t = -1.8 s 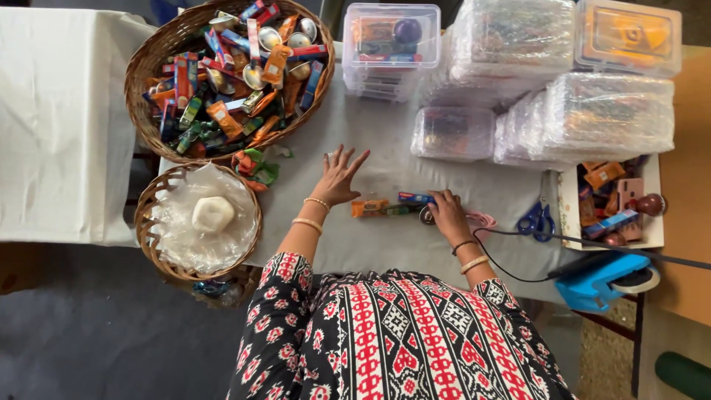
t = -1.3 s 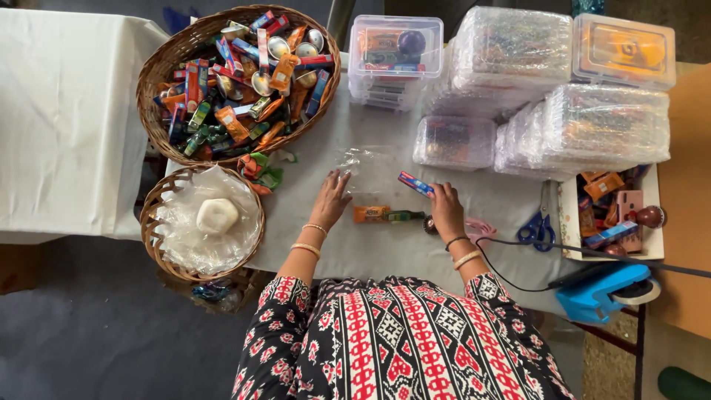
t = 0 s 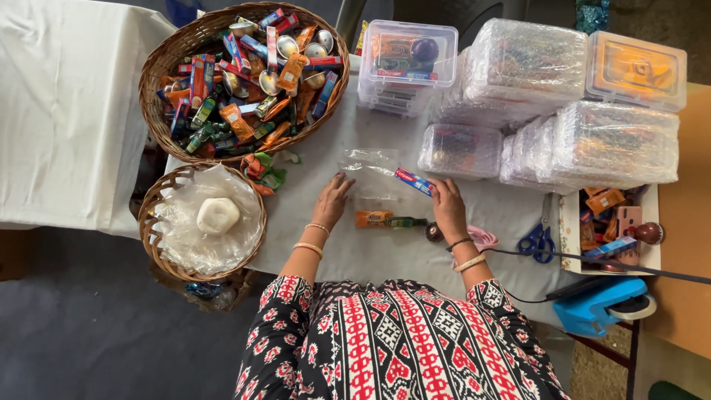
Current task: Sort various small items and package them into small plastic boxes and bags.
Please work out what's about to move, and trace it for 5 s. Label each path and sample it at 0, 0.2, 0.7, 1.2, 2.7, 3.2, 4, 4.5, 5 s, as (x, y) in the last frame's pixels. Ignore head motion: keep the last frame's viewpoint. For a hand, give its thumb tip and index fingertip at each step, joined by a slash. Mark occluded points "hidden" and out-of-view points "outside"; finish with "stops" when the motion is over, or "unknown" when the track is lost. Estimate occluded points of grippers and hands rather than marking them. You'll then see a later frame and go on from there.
small clear plastic bag: (371, 173) (371, 173) (372, 175) (373, 176) (365, 191) (376, 188) (377, 188) (372, 187) (368, 186)
red and blue toothpaste box: (414, 181) (415, 186) (400, 189) (393, 192) (355, 206) (364, 201) stops
small dark green bottle: (408, 222) (408, 222) (408, 222) (408, 222) (408, 222) (408, 222) (418, 199) (387, 191) (364, 191)
right hand: (432, 187)/(430, 179) (433, 191)/(431, 184) (418, 191)/(415, 187) (410, 187)/(406, 183) (372, 214)/(361, 198) (406, 213)/(405, 203) (424, 208)/(430, 197) (398, 195)/(397, 184) (387, 194)/(382, 184)

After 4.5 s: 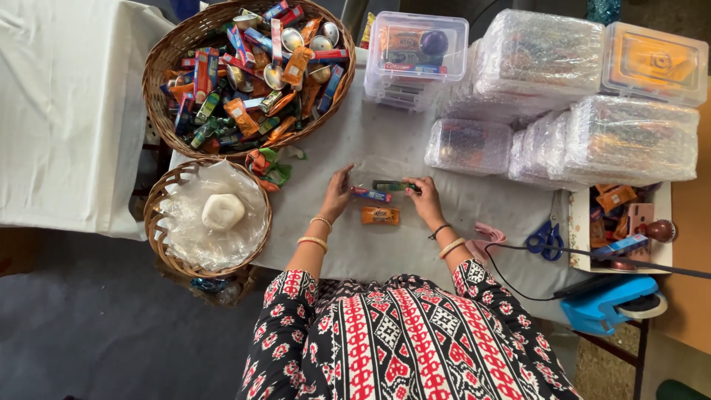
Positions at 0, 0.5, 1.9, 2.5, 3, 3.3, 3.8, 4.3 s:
small dark green bottle: (393, 186) (370, 185) stops
small orange soap packet: (380, 216) (380, 216) (422, 185) (386, 173) (367, 170) stops
small round brown jar: (441, 232) (441, 232) (441, 232) (441, 232) (441, 232) (437, 227) (430, 220) (403, 178)
right hand: (404, 189)/(403, 179) (393, 188)/(388, 178) (422, 194)/(428, 183) (402, 173)/(406, 164) (397, 169)/(398, 157) (410, 193)/(419, 177) (418, 227)/(432, 210) (399, 187)/(409, 164)

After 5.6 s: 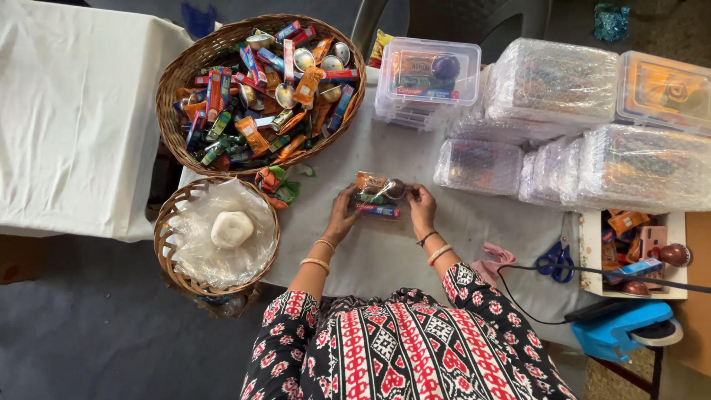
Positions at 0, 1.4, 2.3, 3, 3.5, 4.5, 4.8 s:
small clear plastic bag: (380, 196) (383, 196) (392, 220) stops
red and blue toothpaste box: (378, 210) (381, 210) (392, 232) stops
small dark green bottle: (374, 199) (380, 198) (391, 221) stops
small orange soap packet: (371, 183) (374, 182) (383, 206) stops
small round brown jar: (394, 189) (396, 187) (408, 212) stops
pink cloth: (492, 262) (492, 262) (507, 254) (488, 283) (506, 311) stops
left hand: (361, 211)/(357, 184) (363, 212)/(358, 183) (353, 273)/(343, 243) (353, 271)/(344, 240) (348, 263)/(339, 232) (331, 285)/(326, 250) (336, 295)/(323, 258)
right hand: (407, 190)/(407, 185) (430, 223)/(430, 218) (483, 247)/(478, 237) (464, 279)/(469, 264) (466, 323)/(469, 311) outside outside

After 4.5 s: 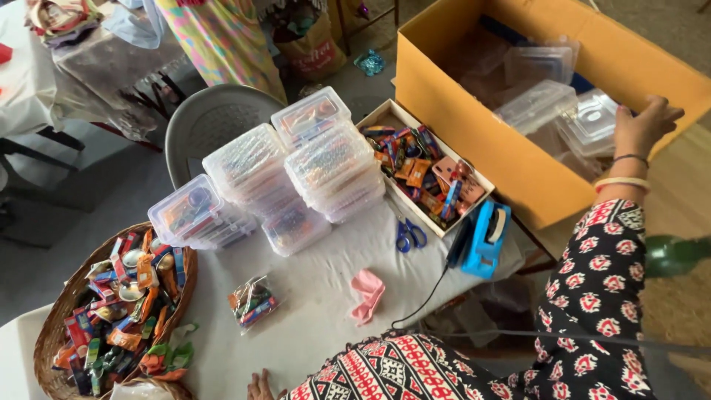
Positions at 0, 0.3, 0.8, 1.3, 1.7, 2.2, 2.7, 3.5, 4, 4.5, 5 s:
pink cloth: (367, 296) (367, 296) (367, 296) (367, 296) (367, 296) (367, 296) (367, 296) (367, 296) (367, 296) (355, 295) (294, 304)
clear plastic box with hinged lid: (537, 108) (537, 108) (556, 107) (548, 111) (538, 113) hidden hidden (338, 313) (277, 335) (282, 328) (271, 335)
left hand: (290, 386)/(263, 358) (300, 392)/(267, 368) (321, 377)/(286, 360) (321, 374)/(287, 357) (320, 375)/(287, 357) (303, 371)/(286, 351) (314, 347)/(314, 338) (293, 337)/(300, 324) (289, 325)/(278, 310) (303, 327)/(285, 311) (311, 325)/(294, 305)
right hand: (622, 113)/(647, 97) (546, 102)/(561, 85) (541, 107)/(561, 97) (544, 116)/(551, 110) (526, 159)/(529, 154) unknown

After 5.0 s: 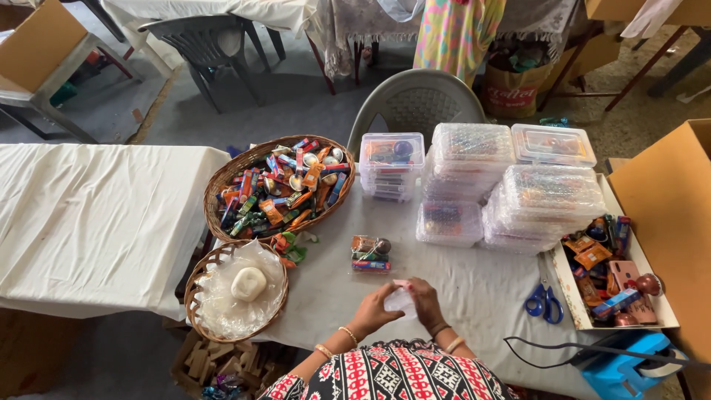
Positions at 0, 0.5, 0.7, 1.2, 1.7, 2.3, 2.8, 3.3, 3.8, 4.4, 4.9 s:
pink cloth: (407, 288) hidden hidden hidden hidden (480, 288) stops
clear plastic box with hinged lid: (400, 301) (408, 323) (414, 324) (403, 288) (403, 307) (406, 295) (401, 304) (401, 308) (407, 330) (406, 332) (424, 294)
left hand: (403, 315)/(398, 287) (403, 338)/(411, 317) (400, 336)/(411, 314) (396, 298)/(384, 288) (388, 301)/(379, 293) (378, 317)/(387, 296) (384, 331)/(390, 298) (387, 326)/(386, 292) (384, 333)/(390, 308) (386, 322)/(399, 309) (373, 286)/(391, 270)
right hand: (408, 287)/(401, 283) (398, 299)/(399, 308) (412, 299)/(403, 301) (423, 286)/(425, 270) (422, 312)/(420, 291) (427, 298)/(432, 283) (414, 322)/(420, 295) (413, 326)/(422, 303) (420, 319)/(423, 304) (428, 315)/(424, 313) (443, 303)/(443, 298)

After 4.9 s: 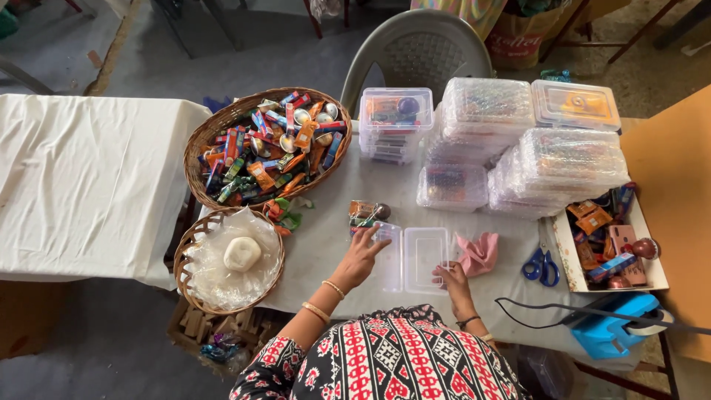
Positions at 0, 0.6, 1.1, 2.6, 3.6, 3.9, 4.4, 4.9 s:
small clear plastic bag: (368, 218) (368, 218) (368, 218) (368, 218) (371, 221) (365, 220) (348, 234) (412, 249)
red and blue toothpaste box: (371, 234) (371, 234) (371, 234) hidden (372, 229) (366, 230) (351, 242) (413, 257)
small dark green bottle: (363, 222) (363, 222) (363, 222) hidden hidden hidden (345, 237) (409, 251)
small round brown jar: (381, 211) (381, 211) (381, 211) hidden hidden (374, 210) (350, 221) (420, 237)
pink cloth: (477, 253) (485, 248) (423, 243) (495, 249) (488, 243) stops
clear plastic box with hinged lid: (420, 260) (411, 265) (407, 268) (417, 250) stops
left hand: (370, 257)/(389, 240) (370, 271)/(373, 241) (375, 266)/(378, 241) (390, 223)/(402, 204) (385, 208)/(379, 197) (379, 214)/(371, 201) (351, 224)/(346, 215) (423, 243)/(417, 230)
right hand: (439, 270)/(439, 264) (451, 261)/(461, 249) (421, 252)/(420, 247) (466, 270)/(476, 255) (450, 298)/(458, 281) (449, 299)/(457, 283) (443, 288)/(453, 268) (434, 279)/(446, 259)

